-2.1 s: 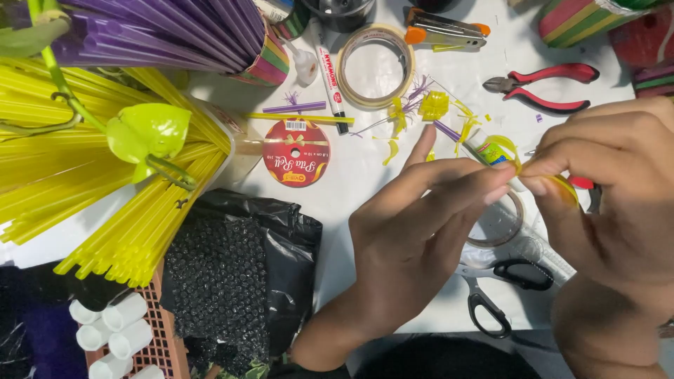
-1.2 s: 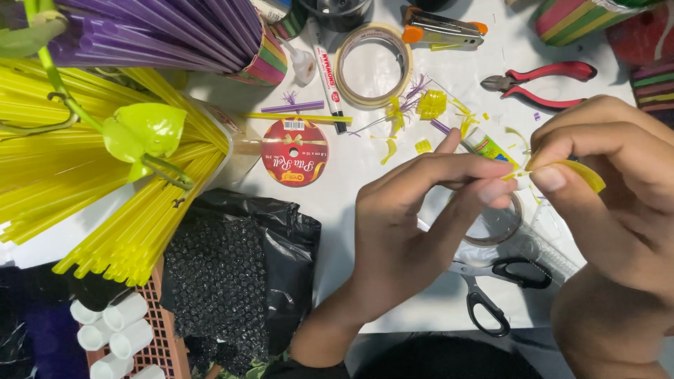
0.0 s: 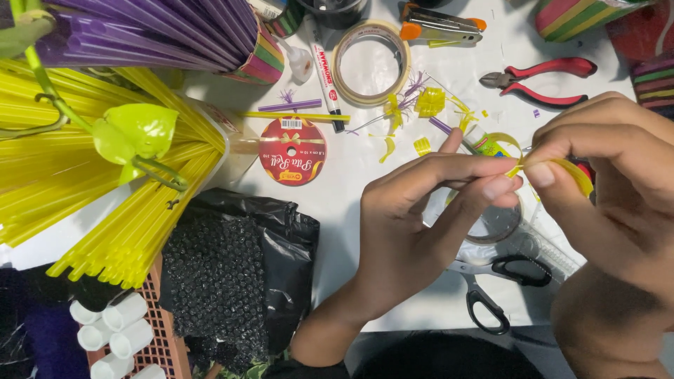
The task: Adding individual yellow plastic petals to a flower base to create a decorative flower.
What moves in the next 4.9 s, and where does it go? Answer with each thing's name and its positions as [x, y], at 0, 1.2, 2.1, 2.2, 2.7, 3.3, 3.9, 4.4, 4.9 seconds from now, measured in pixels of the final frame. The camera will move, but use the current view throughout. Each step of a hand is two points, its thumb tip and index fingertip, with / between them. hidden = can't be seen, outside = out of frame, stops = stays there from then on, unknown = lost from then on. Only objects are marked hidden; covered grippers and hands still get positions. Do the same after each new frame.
yellow plastic flower base with petals: [523, 166] [516, 152] [517, 154] [517, 155] [526, 172] [542, 198] [535, 183] [514, 175] [496, 196]
left hand: [499, 186]/[506, 170] [488, 177]/[493, 160] [488, 172]/[494, 160] [485, 174]/[495, 161] [491, 186]/[493, 174] [497, 205]/[503, 200] [498, 197]/[496, 188] [500, 201]/[494, 189] [494, 223]/[489, 208]
right hand: [536, 165]/[534, 160] [526, 150]/[533, 128] [533, 147]/[534, 138] [533, 150]/[537, 141] [521, 192]/[521, 171] [532, 227]/[541, 207] [551, 195]/[531, 190] [524, 209]/[523, 182] [502, 206]/[522, 178]

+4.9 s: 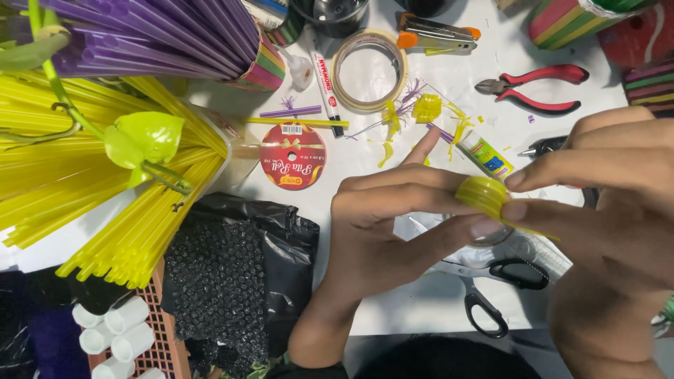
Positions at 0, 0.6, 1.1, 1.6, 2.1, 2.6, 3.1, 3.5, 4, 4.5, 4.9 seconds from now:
yellow plastic flower base with petals: [489, 200] [517, 246] [519, 245] [526, 246] [522, 222] [510, 212] [509, 223] [507, 232] [514, 233] [515, 233] [502, 231]
left hand: [486, 225]/[481, 211] [484, 245]/[496, 226] [496, 247]/[499, 227] [501, 248]/[498, 222] [490, 222]/[487, 205] [490, 215]/[461, 212] [489, 219]/[427, 231] [495, 237]/[424, 225] [485, 228]/[416, 227] [492, 220]/[427, 244] [492, 226]/[426, 210]
right hand: [496, 209]/[515, 183] [536, 259]/[539, 227] [547, 289]/[531, 252] [520, 248]/[534, 225] [526, 257]/[544, 215] [528, 234]/[533, 203] [528, 257]/[527, 219] [527, 263]/[536, 236] [534, 256]/[535, 226] [526, 261]/[537, 227] [518, 262]/[531, 237]

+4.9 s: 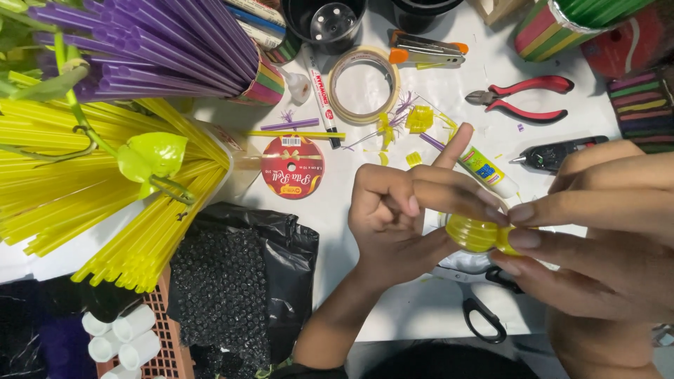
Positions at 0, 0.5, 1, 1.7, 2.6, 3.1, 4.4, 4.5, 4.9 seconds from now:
yellow plastic flower base with petals: [482, 234] [483, 230] [468, 204] [483, 214] [460, 197] [488, 210] [455, 193] [476, 201] [531, 238]
left hand: [468, 229]/[409, 214] [460, 219]/[412, 209] [467, 209]/[400, 201] [483, 229]/[465, 198] [461, 208]/[413, 190] [469, 219]/[409, 194] [445, 191]/[445, 199] [466, 213]/[458, 204] [523, 237]/[522, 234]
right hand: [503, 264]/[511, 239] [501, 263]/[511, 230] [496, 279]/[515, 206] [513, 261]/[529, 213] [513, 213]/[528, 195] [498, 240]/[534, 207] [596, 257]/[615, 208] [606, 248]/[614, 209] [593, 248]/[601, 225]

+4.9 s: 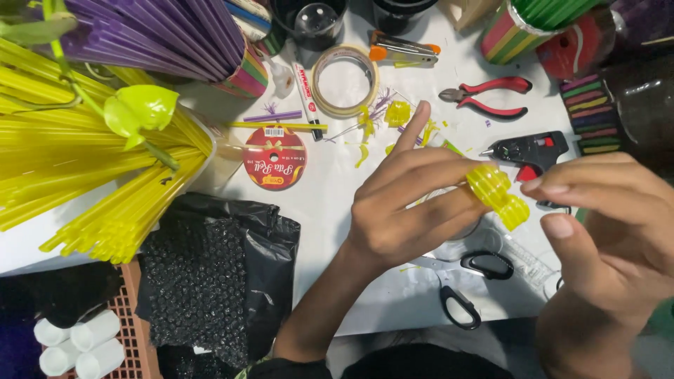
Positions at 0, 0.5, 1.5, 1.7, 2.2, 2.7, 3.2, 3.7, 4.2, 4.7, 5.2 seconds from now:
yellow plastic flower base with petals: [497, 195] [490, 202] [487, 225] [481, 218] [478, 226] [482, 215] [479, 211] [478, 210] [473, 209] [466, 206] [464, 202]
left hand: [490, 195]/[489, 192] [486, 200]/[484, 195] [475, 233]/[480, 174] [476, 242]/[486, 217] [467, 228]/[470, 209] [457, 208]/[469, 197] [454, 205]/[469, 198] [454, 206]/[467, 195] [461, 209]/[466, 186] [460, 210]/[454, 182] [449, 207]/[440, 174]
right hand: [551, 212]/[556, 192] [496, 221]/[525, 208] [497, 244]/[519, 225] [490, 244]/[500, 217] [493, 240]/[500, 217] [489, 226]/[499, 204] [491, 217]/[495, 199] stops

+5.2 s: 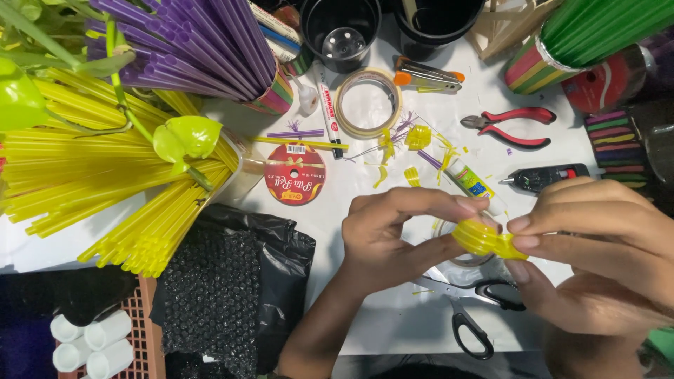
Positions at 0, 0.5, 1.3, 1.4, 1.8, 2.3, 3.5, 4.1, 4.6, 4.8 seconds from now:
yellow plastic flower base with petals: [489, 240] [487, 241] [488, 239] [488, 239] [486, 235] [484, 234] [484, 236] [468, 216] [430, 199] [436, 197]
left hand: [474, 246]/[466, 212] [470, 242]/[463, 210] [472, 242]/[460, 194] [471, 238]/[462, 193] [461, 236]/[460, 200] [457, 233]/[448, 203] [457, 236]/[443, 201] [446, 223]/[426, 183] [418, 204]/[390, 169] [420, 205]/[399, 166]
right hand: [509, 256]/[522, 236] [513, 260]/[519, 241] [509, 260]/[520, 238] [509, 260]/[524, 238] [505, 261]/[520, 239] [500, 256]/[518, 238] [504, 254]/[523, 238] [555, 237]/[564, 216] [436, 168]/[435, 163] [426, 182]/[423, 168]

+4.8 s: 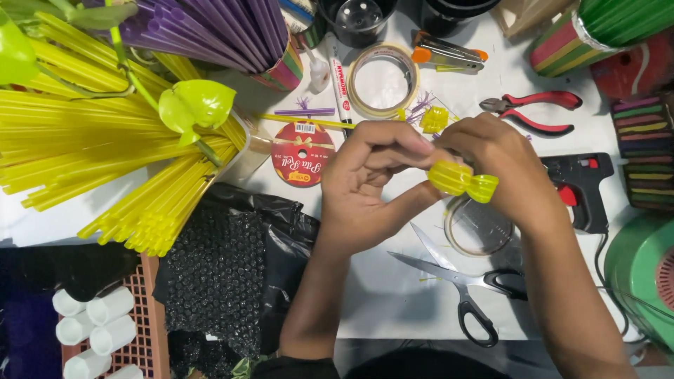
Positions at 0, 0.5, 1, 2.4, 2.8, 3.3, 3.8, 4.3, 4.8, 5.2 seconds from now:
yellow plastic flower base with petals: [462, 181] [499, 246] [506, 240] [527, 266] [529, 266] [528, 263] [533, 252] [502, 200] [527, 242] [537, 249]
single yellow plastic petal: hidden hidden [482, 167] [554, 292] [556, 292] [566, 287] [568, 284] [550, 252] [583, 257] [580, 267]
left hand: [443, 189]/[423, 147] [473, 244]/[465, 193] [479, 245]/[463, 189] [504, 253]/[521, 243] [508, 249]/[528, 244] [509, 243]/[533, 241] [522, 245]/[531, 232] [477, 204]/[481, 214] [499, 241]/[505, 256] [505, 247]/[514, 258]
right hand: [441, 167]/[439, 152] [433, 162]/[446, 182] [484, 163]/[476, 151] [546, 296]/[540, 274] [546, 290]/[545, 269] [551, 279]/[558, 278] [546, 270]/[555, 262] [528, 313]/[554, 258] [544, 285]/[545, 275] [547, 302]/[554, 280]

